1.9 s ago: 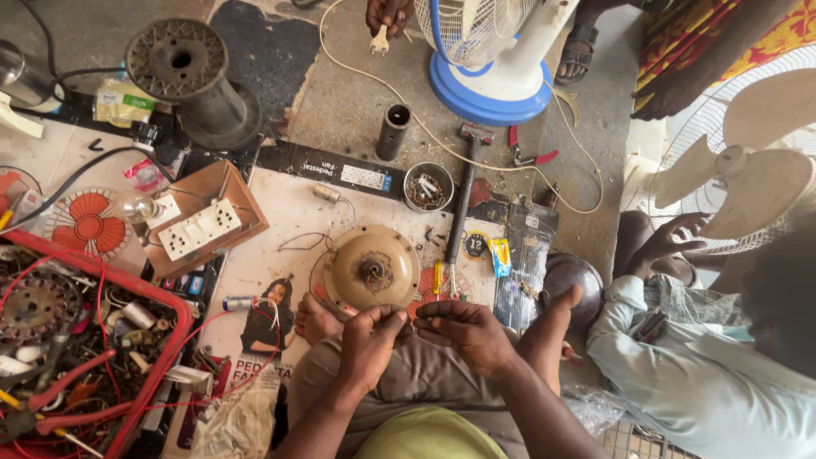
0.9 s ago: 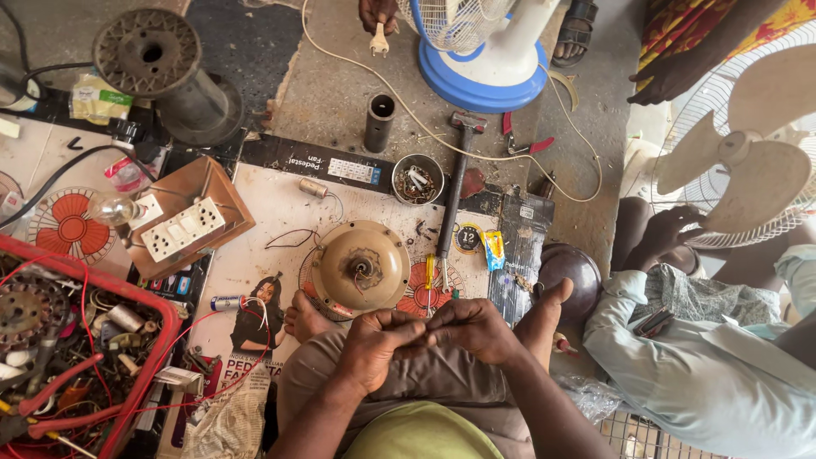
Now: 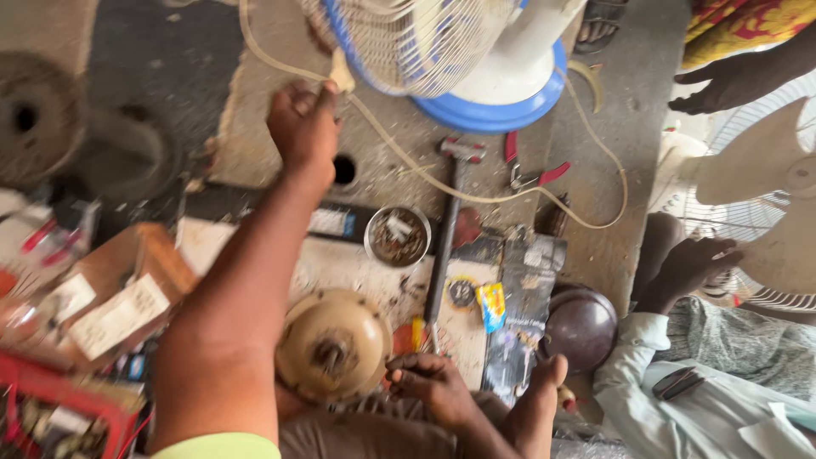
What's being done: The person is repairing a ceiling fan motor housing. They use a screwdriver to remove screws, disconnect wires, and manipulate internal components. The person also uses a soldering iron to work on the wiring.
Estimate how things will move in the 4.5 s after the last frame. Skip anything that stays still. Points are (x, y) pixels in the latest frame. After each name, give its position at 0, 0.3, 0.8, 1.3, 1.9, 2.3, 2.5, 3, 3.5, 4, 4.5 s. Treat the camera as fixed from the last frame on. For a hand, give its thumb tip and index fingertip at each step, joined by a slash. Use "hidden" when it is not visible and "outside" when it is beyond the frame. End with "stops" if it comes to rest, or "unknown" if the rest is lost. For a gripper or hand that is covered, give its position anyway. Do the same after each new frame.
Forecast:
beige ceiling fan motor housing: (333, 346) (333, 346) (333, 346) (333, 346) (333, 346) (333, 346) (333, 346) (340, 348) (348, 338) stops
cream power plug with cord: (340, 74) (314, 125) (80, 307) (127, 294) (137, 302) (131, 305) stops
left hand: (335, 78)/(315, 75) (323, 129)/(321, 114) (118, 292)/(107, 291) (148, 277)/(138, 275) (150, 287)/(131, 279) (229, 318)/(210, 300) (321, 343)/(284, 302) (369, 331)/(291, 296) (375, 344)/(314, 307) (374, 350)/(322, 309) (378, 341)/(322, 305)
right hand: (399, 374)/(392, 368) (412, 368)/(406, 364) (428, 355)/(421, 345) (449, 341)/(443, 331) (431, 346)/(425, 335) (423, 339)/(417, 329) (452, 337)/(450, 324) (455, 325)/(450, 314) (427, 322)/(425, 311) (402, 303)/(391, 295) (399, 299)/(394, 290)

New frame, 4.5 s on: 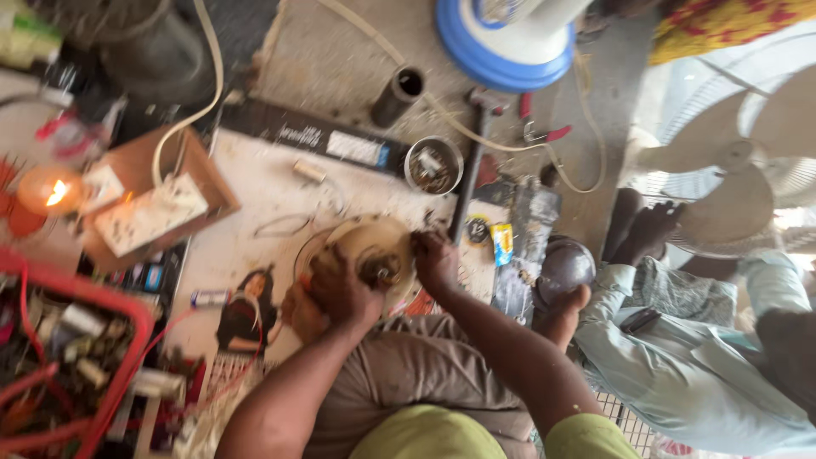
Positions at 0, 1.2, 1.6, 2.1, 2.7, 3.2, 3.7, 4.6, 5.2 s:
cream power plug with cord: (168, 198) (168, 198) (171, 202) (77, 246) (94, 229) (101, 238) (119, 236) stops
left hand: (386, 281)/(336, 241) (288, 256)/(258, 252) (181, 195)/(177, 183) (109, 234)/(101, 234) (121, 221)/(117, 223) (110, 221)/(95, 215) (317, 295)/(307, 280) (367, 306)/(350, 283) (363, 306)/(353, 298)
right hand: (415, 235)/(410, 227) (408, 230)/(414, 233) (410, 236)/(414, 235) (420, 229)/(424, 227) (422, 230)/(427, 229) (415, 235)/(418, 231) (408, 230)/(417, 236) (408, 232)/(410, 232) (404, 231)/(406, 231)

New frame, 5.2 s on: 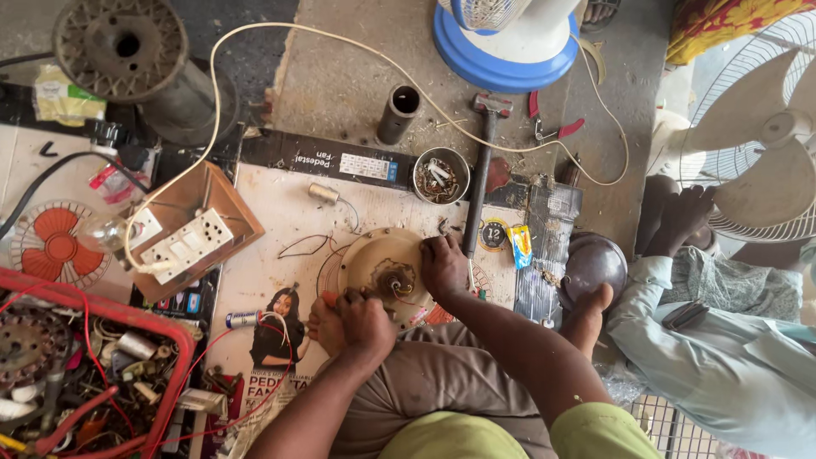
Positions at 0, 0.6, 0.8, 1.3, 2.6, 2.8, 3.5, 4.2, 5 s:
left hand: (388, 317)/(378, 309) (362, 288)/(359, 287) (299, 261)/(298, 257) (283, 166)/(274, 170) (414, 272)/(423, 276) (437, 293)/(443, 294) (400, 294)/(363, 227) (419, 286)/(369, 245) (420, 285)/(368, 245)
right hand: (422, 240)/(425, 240) (432, 250)/(433, 238) (473, 281)/(472, 272) (481, 297)/(478, 290) (454, 291)/(449, 277) (455, 304)/(446, 290) (489, 283)/(482, 277) (457, 264)/(454, 255) (440, 253)/(444, 252)

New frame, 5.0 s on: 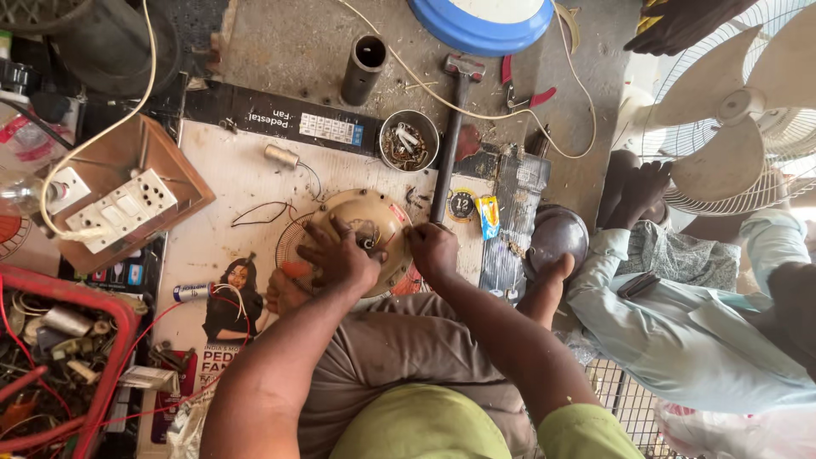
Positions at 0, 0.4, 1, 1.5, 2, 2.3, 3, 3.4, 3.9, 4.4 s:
left hand: (385, 255)/(332, 214) (387, 255)/(334, 215) (387, 257)/(334, 216) (389, 255)/(334, 215) (390, 253)/(334, 214) (376, 250)/(336, 216) (226, 133)/(228, 130) (233, 147)/(229, 146) (377, 240)/(377, 240) (417, 279)/(417, 275)
right hand: (406, 223)/(410, 222) (408, 226)/(415, 220) (408, 224)/(418, 225) (410, 221)/(421, 226) (412, 227)/(417, 227) (412, 226)/(417, 226) (422, 250)/(424, 247) (421, 242)/(423, 240) (391, 256)/(386, 240) (443, 269)/(432, 259)

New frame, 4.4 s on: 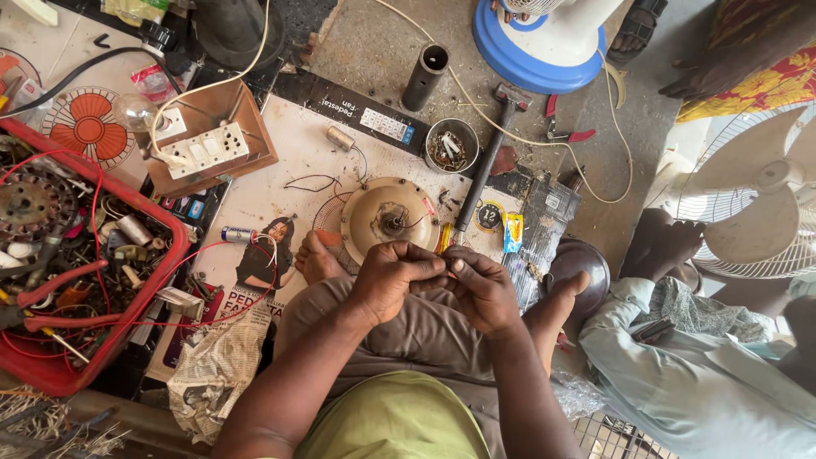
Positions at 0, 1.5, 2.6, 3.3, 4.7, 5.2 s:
long screwdriver with green handle and yellow shaft: hidden hidden outside outside (467, 220) (467, 224)
left hand: (435, 265)/(435, 263) (408, 262)/(364, 203) (321, 259)/(322, 262) (90, 293)/(85, 292) (447, 240)/(455, 233) (448, 244)/(455, 233)
right hand: (461, 266)/(452, 255) (436, 257)/(435, 251) (451, 237)/(456, 238) (444, 251)/(444, 249) (489, 221)/(504, 178) (486, 224)/(502, 185)

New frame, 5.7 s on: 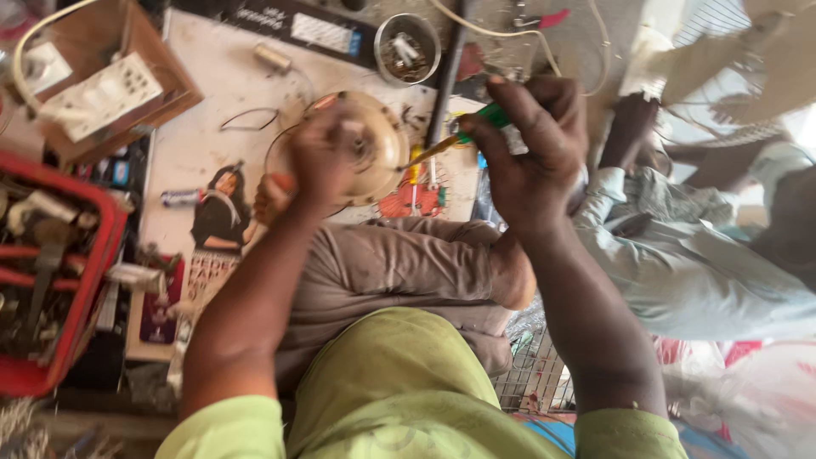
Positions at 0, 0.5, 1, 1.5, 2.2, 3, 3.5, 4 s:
beige ceiling fan motor housing: (356, 148) (348, 153) (337, 147) (329, 129) (374, 126) (351, 127) (329, 123) (330, 124)
long screwdriver with green handle and yellow shaft: (449, 143) (431, 164) (449, 166) (422, 210) (413, 247) (410, 273) (398, 254) (404, 261)
left hand: (355, 127)/(354, 109) (333, 153)/(316, 149) (326, 148)/(302, 148) (327, 131)/(287, 106) (377, 137)/(337, 83) (354, 133)/(300, 92) (342, 119)/(284, 76) (342, 118)/(282, 88)
right hand: (461, 130)/(485, 80) (476, 145)/(500, 97) (502, 148)/(530, 112) (488, 225)/(493, 218) (465, 267)/(452, 278) (448, 308)/(443, 297) (445, 304)/(446, 283) (459, 327)/(454, 317)

